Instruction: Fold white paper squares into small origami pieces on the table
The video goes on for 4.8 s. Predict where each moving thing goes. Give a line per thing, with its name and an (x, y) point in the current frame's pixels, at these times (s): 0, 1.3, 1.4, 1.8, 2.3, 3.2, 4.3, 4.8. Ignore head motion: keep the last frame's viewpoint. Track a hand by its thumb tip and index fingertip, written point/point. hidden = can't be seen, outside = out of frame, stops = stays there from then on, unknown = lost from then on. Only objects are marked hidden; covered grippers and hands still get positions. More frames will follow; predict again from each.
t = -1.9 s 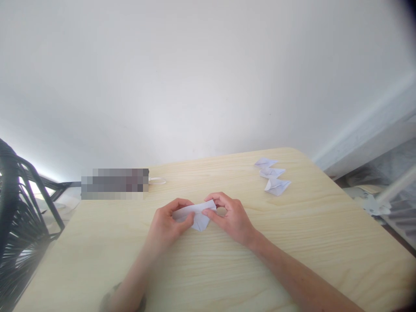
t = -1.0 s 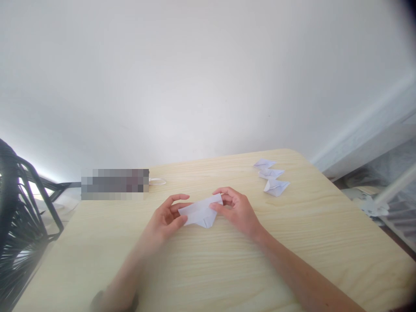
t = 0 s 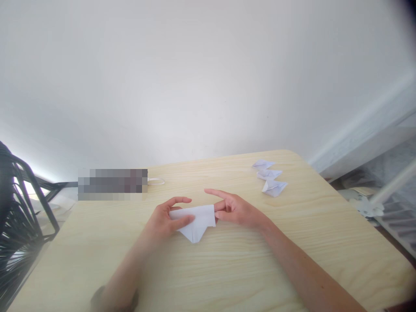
white folded origami paper: (196, 221) (199, 204) (199, 204) (199, 205) (199, 205) (201, 203) (199, 201) (198, 201)
left hand: (194, 216)/(191, 202) (185, 214)/(193, 207) (186, 215)/(193, 207) (188, 212)/(193, 207) (188, 210)/(190, 209) (187, 212)/(199, 210) (187, 212)/(197, 207) (189, 212)/(193, 206)
right hand: (217, 217)/(206, 190) (214, 208)/(210, 210) (212, 210)/(208, 210) (210, 206)/(209, 209) (211, 204)/(206, 202) (204, 208)/(208, 197) (221, 204)/(210, 193) (206, 210)/(201, 204)

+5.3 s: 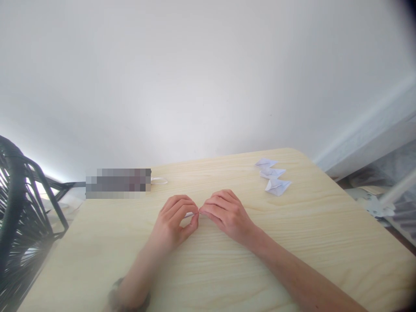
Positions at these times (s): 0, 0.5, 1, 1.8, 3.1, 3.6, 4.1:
white folded origami paper: (196, 213) (200, 208) (199, 211) (196, 203) (195, 210) (200, 207) (195, 211)
left hand: (196, 215)/(199, 215) (186, 213)/(190, 213) (189, 208)/(196, 203) (188, 205)/(187, 203) (197, 212)/(196, 204) (197, 215)/(200, 210) (198, 214)/(200, 209)
right hand: (206, 213)/(200, 213) (217, 205)/(212, 206) (212, 213)/(203, 212) (214, 209)/(214, 202) (212, 207)/(206, 200) (210, 208)/(205, 209) (209, 209)/(204, 211)

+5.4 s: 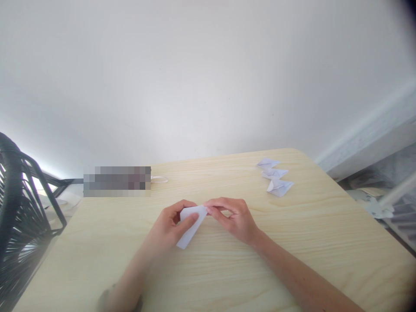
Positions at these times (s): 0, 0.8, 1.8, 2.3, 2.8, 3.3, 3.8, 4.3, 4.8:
white folded origami paper: (192, 223) (189, 234) (190, 232) (199, 221) (199, 211) (198, 209) (200, 210) (200, 207) (201, 206)
left hand: (199, 214)/(201, 213) (201, 214)/(201, 222) (201, 217)/(201, 223) (183, 204)/(192, 196) (193, 215)/(198, 214) (192, 212)/(198, 203) (197, 215)/(202, 209) (194, 212)/(197, 211) (194, 213)/(198, 211)
right hand: (211, 211)/(204, 207) (210, 220)/(204, 216) (210, 220)/(206, 228) (218, 204)/(218, 216) (212, 208)/(205, 203) (216, 207)/(211, 198) (212, 207)/(210, 206) stops

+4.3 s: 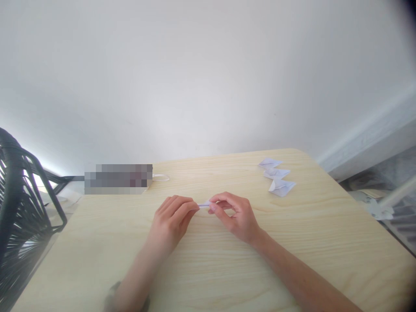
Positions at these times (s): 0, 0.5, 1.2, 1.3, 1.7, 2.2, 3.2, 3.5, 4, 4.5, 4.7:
white folded origami paper: (202, 206) (203, 205) (200, 208) (200, 209) (203, 207) (203, 204) (196, 209) (193, 223) (190, 230) (193, 228) (194, 228)
left hand: (196, 211)/(199, 210) (196, 211)/(201, 210) (198, 213)/(199, 210) (198, 214)/(200, 210) (199, 214)/(204, 211) (198, 212)/(203, 207) (202, 212)/(199, 202) (202, 211)/(204, 213) (202, 211)/(203, 217) (206, 215)/(205, 219) (205, 215)/(205, 220)
right hand: (214, 208)/(212, 203) (215, 207)/(214, 204) (216, 206)/(208, 199) (216, 207)/(208, 201) (214, 209)/(209, 209) (213, 206)/(209, 204) (215, 205)/(210, 203) (213, 215)/(204, 211) (211, 217)/(207, 217) (213, 217)/(209, 225) (215, 217)/(210, 227)

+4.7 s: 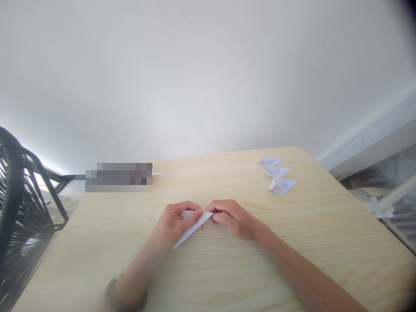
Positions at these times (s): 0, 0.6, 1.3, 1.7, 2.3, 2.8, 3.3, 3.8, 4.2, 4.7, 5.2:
white folded origami paper: (193, 225) (194, 225) (192, 226) (202, 208) (205, 203) (210, 203) (207, 215) (202, 220) (201, 217) stops
left hand: (205, 213)/(204, 218) (205, 214)/(205, 220) (203, 212)/(204, 217) (205, 217)/(204, 197) (206, 215)/(205, 196) (207, 219)/(207, 196) (201, 202)/(212, 203) (203, 203)/(208, 202) (199, 203)/(203, 199) (201, 202)/(199, 200) (199, 203)/(200, 201)
right hand: (214, 215)/(209, 224) (213, 217)/(210, 226) (213, 216)/(210, 225) (220, 200)/(227, 212) (212, 214)/(213, 218) (216, 209)/(217, 214) (209, 211)/(214, 217) (213, 212)/(210, 211) (214, 210)/(208, 211) (207, 206)/(208, 210) (207, 207)/(208, 214)

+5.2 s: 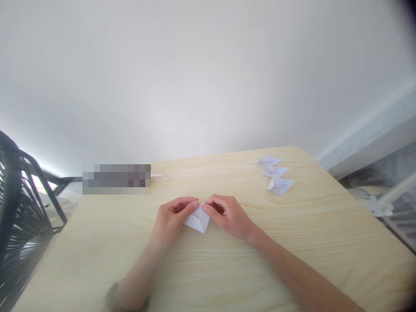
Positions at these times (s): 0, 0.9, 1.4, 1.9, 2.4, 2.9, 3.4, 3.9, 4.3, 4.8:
white folded origami paper: (199, 218) (199, 218) (201, 209) (200, 203) (198, 205) (206, 208) (205, 207) (208, 205) (205, 201) (205, 206)
left hand: (198, 204)/(199, 202) (195, 204)/(196, 194) (196, 205)/(204, 199) (201, 208)/(201, 193) (202, 211)/(201, 201) (202, 218)/(207, 208) (204, 220)/(205, 209) (200, 207)/(206, 199) (200, 206)/(201, 200) (199, 207)/(198, 206)
right hand: (206, 208)/(206, 215) (207, 208)/(216, 219) (211, 202)/(216, 213) (212, 199)/(217, 211) (211, 201)/(217, 214) (214, 209)/(212, 201) (216, 208)/(212, 210) (220, 198)/(213, 200) (217, 201)/(210, 195) (215, 202)/(210, 203)

